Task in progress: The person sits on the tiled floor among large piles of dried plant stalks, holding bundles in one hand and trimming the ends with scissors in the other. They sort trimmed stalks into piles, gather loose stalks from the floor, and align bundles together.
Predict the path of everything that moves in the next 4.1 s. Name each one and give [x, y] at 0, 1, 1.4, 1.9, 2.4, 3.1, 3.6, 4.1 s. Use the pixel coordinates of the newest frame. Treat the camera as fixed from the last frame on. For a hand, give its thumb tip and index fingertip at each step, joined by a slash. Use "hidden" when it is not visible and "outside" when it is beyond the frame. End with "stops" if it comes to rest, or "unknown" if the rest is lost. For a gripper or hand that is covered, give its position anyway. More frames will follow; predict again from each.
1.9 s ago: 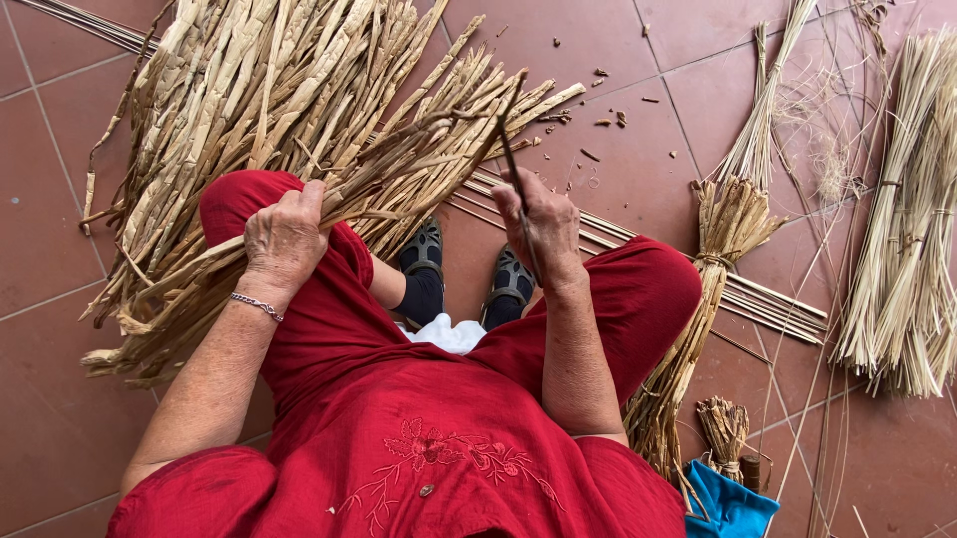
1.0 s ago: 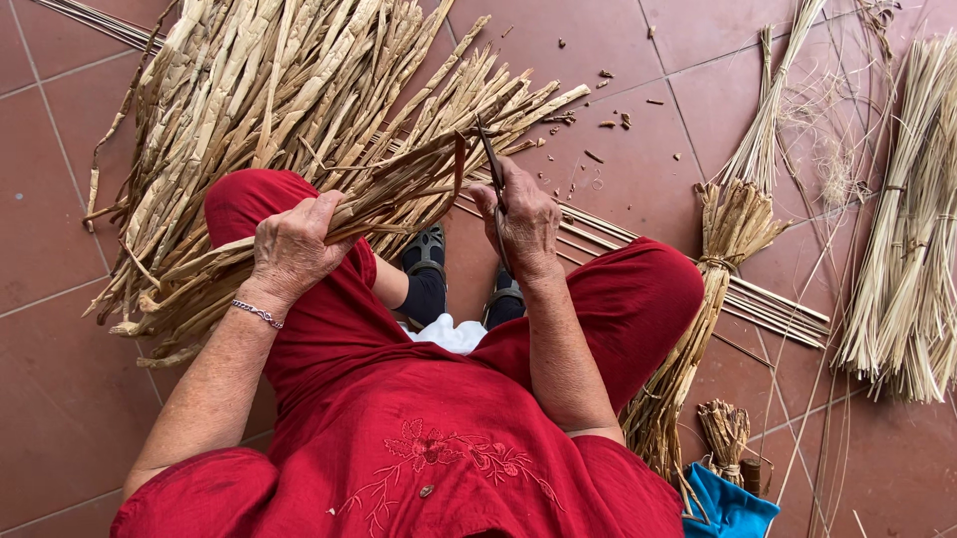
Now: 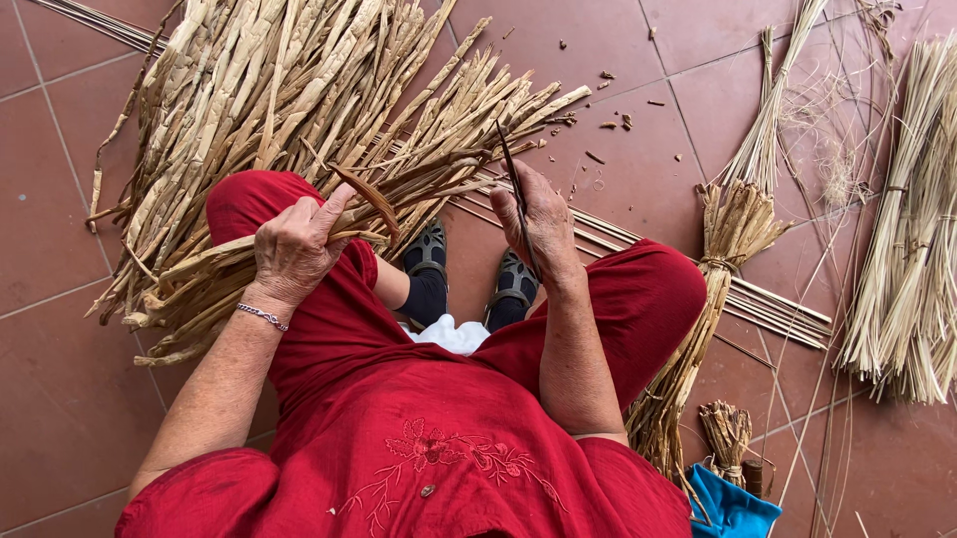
dark metal scissors: [517, 185] [501, 183] [477, 201] [571, 177] [427, 194] [471, 167] [482, 171] [496, 162]
small bundle of dried stalks: [307, 236] [296, 220] [287, 215] [285, 218] [290, 221] [296, 227] [302, 239] [305, 237]
left hand: [361, 233]/[351, 182] [338, 207]/[340, 201] [328, 189]/[325, 220] [334, 191]/[331, 173] [337, 201]/[350, 194] [350, 211]/[357, 199] [358, 231]/[362, 232] [369, 251]/[364, 212]
right hand: [493, 189]/[508, 160] [490, 183]/[487, 182] [471, 205]/[463, 199] [566, 196]/[540, 157] [417, 198]/[418, 209] [460, 176]/[450, 172] [460, 181]/[471, 151] [491, 166]/[476, 169]

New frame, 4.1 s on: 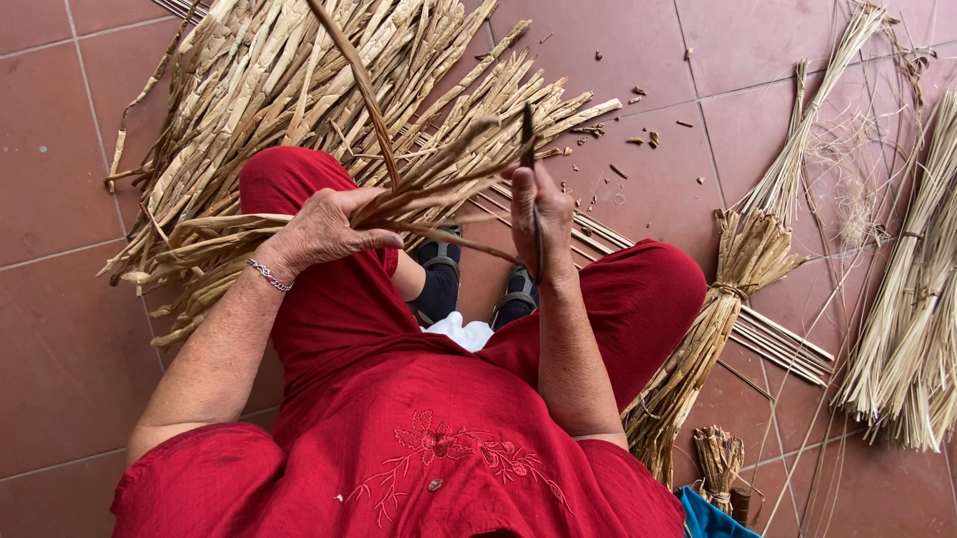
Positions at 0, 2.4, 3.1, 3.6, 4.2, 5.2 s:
dark metal scissors: [531, 167] [726, 493] [654, 339] [673, 265] [621, 325] [621, 294]
small bundle of dried stalks: [332, 221] hidden [641, 274] [644, 274] [636, 275] [655, 253]
right hand: [527, 171]/[509, 172] [748, 483]/[733, 468] [655, 313]/[663, 316] [661, 253]/[685, 253] [614, 321]/[629, 315] [609, 292]/[621, 284]

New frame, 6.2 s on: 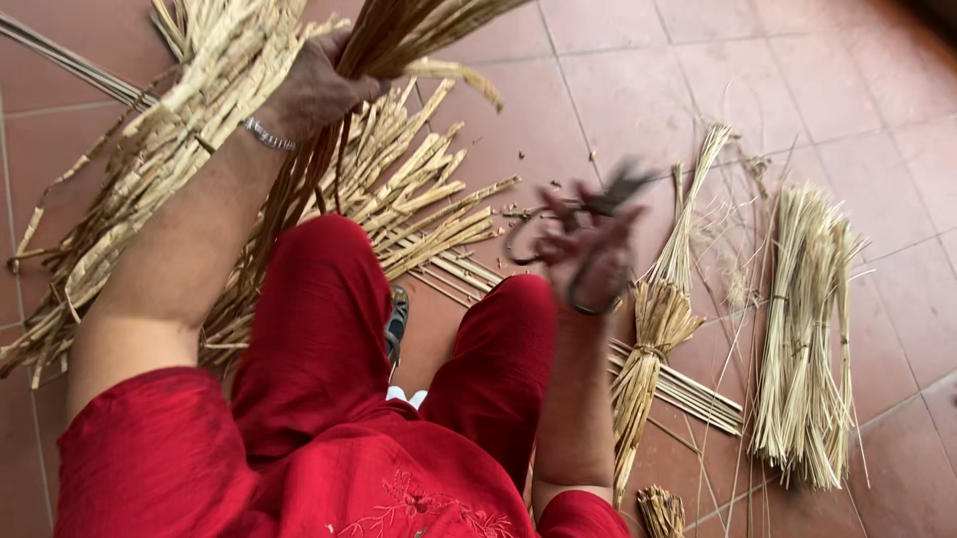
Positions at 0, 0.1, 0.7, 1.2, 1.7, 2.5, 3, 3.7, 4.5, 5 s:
dark metal scissors: [598, 212] [533, 205] [510, 232] [505, 242] [494, 247] [504, 274] [496, 266] [468, 239] [452, 242] [461, 228]
thick bundle of dried stalks: [326, 105] [324, 110] [364, 268] [388, 257] [380, 255] [394, 292] [416, 258] [421, 233] [388, 246] [307, 247]
left hand: [389, 88]/[399, 56] [387, 105]/[396, 68] [382, 281]/[400, 242] [414, 262]/[426, 243] [399, 270]/[413, 250] [403, 278]/[423, 272] [417, 263]/[420, 243] [449, 169]/[442, 155] [423, 282]/[408, 170] [375, 209]/[385, 185]
right hand: [643, 217]/[582, 192] [580, 200]/[513, 184] [465, 225]/[465, 212] [476, 239]/[479, 240] [459, 249]/[474, 235] [478, 258]/[475, 245] [469, 233]/[462, 230] [428, 227]/[426, 218] [414, 222]/[419, 197] [433, 224]/[443, 206]

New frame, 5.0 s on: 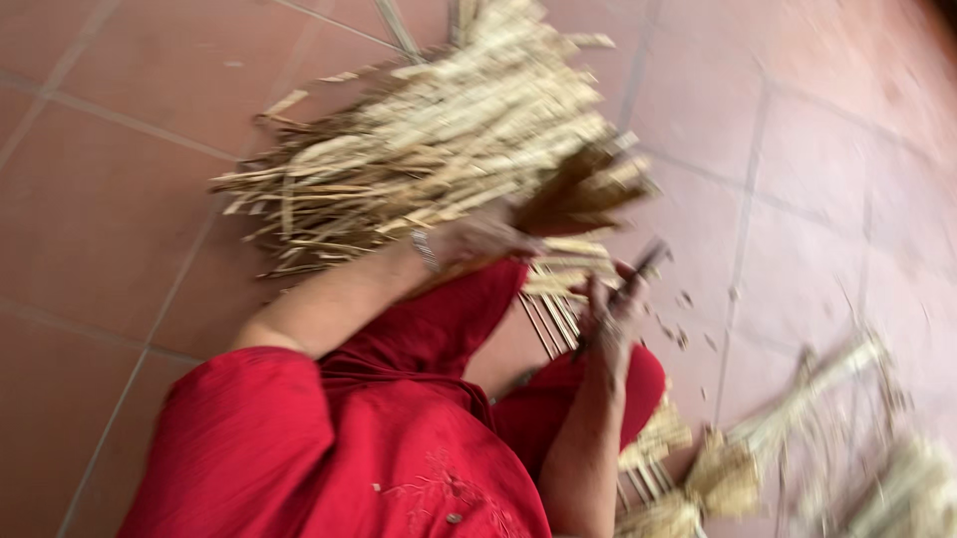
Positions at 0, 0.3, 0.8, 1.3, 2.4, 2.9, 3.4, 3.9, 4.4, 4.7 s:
dark metal scissors: [622, 293] [602, 299] [634, 295] [646, 301] [648, 315] [635, 306] [648, 325] [606, 295] stops
thick bundle of dried stalks: [501, 236] [495, 241] [528, 252] [529, 252] [524, 254] [518, 254] [520, 255] stops
left hand: [574, 239]/[590, 225] [538, 248]/[540, 242] [557, 273]/[562, 256] [555, 275]/[563, 260] [562, 278]/[568, 264] [558, 281]/[564, 271] [558, 277]/[577, 253] [562, 257]/[573, 244] [565, 273]/[571, 248] [565, 274]/[571, 249]
right hand: [602, 276]/[616, 266] [587, 287]/[603, 270] [636, 296]/[626, 272] [650, 307]/[620, 291] [646, 323]/[627, 293] [626, 309]/[625, 284] [642, 327]/[628, 298] [603, 296]/[594, 281] [602, 296]/[602, 280] [609, 297]/[587, 295]

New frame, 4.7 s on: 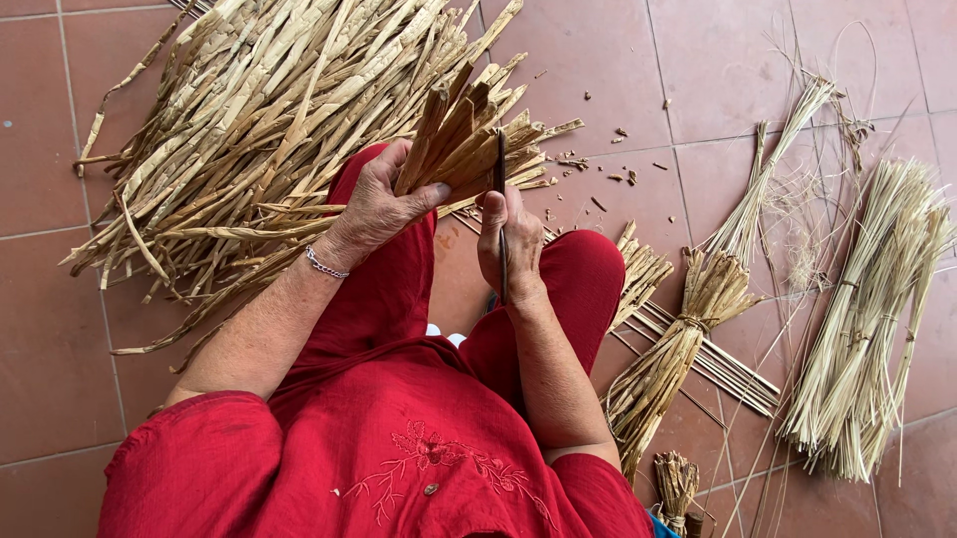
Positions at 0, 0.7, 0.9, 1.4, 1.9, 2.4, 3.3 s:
dark metal scissors: [501, 188] [515, 193] [520, 190] [521, 188] [522, 190] [513, 210] [546, 203]
thick bundle of dried stalks: [386, 203] [375, 216] [375, 217] [376, 215] [373, 219] [371, 227] [372, 230]
left hand: [444, 190]/[439, 159] [443, 192]/[448, 161] [446, 197]/[449, 169] [450, 195]/[451, 164] [451, 199]/[453, 171] [462, 204]/[454, 169] [474, 217]/[467, 156]
right hand: [496, 194]/[485, 197] [493, 198]/[509, 174] [495, 197]/[518, 177] [503, 194]/[509, 187] [509, 196]/[511, 188] [492, 216]/[519, 183] [544, 210]/[524, 199]

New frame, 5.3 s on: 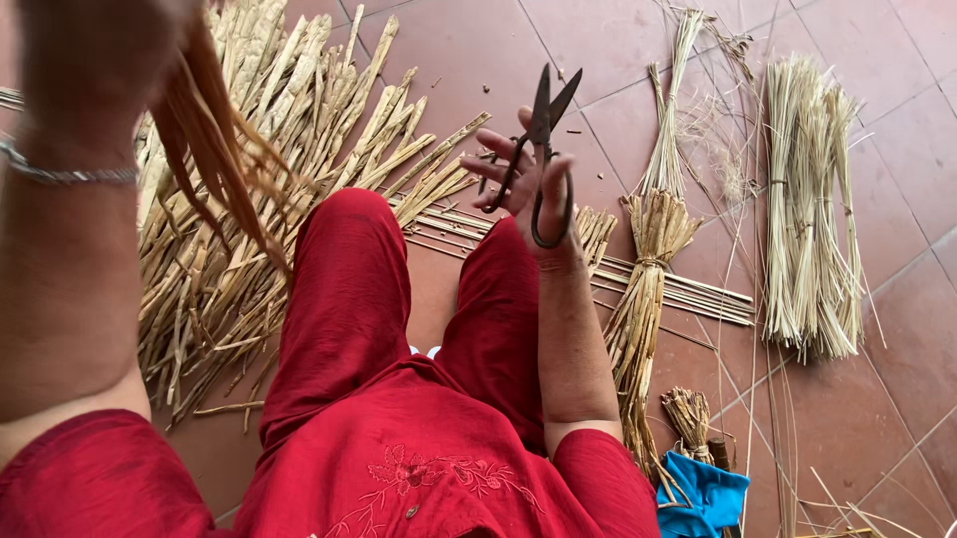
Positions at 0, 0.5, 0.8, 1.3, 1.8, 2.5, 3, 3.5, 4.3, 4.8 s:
dark metal scissors: [538, 143] [634, 90] [619, 148] [542, 164] [481, 190] [434, 224] [468, 176] [491, 169] [453, 184] [522, 173]
thick bundle of dried stalks: hidden hidden hidden [411, 129] [363, 222] [375, 222] [279, 203] [293, 219] [289, 234] [289, 229]
right hand: [562, 162]/[526, 113] [600, 110]/[620, 61] [618, 152]/[596, 132] [592, 150]/[554, 98] [468, 156]/[481, 138] [401, 188]/[403, 178] [452, 183]/[450, 172] [482, 179]/[483, 157] [427, 203]/[462, 171] [512, 177]/[501, 171]

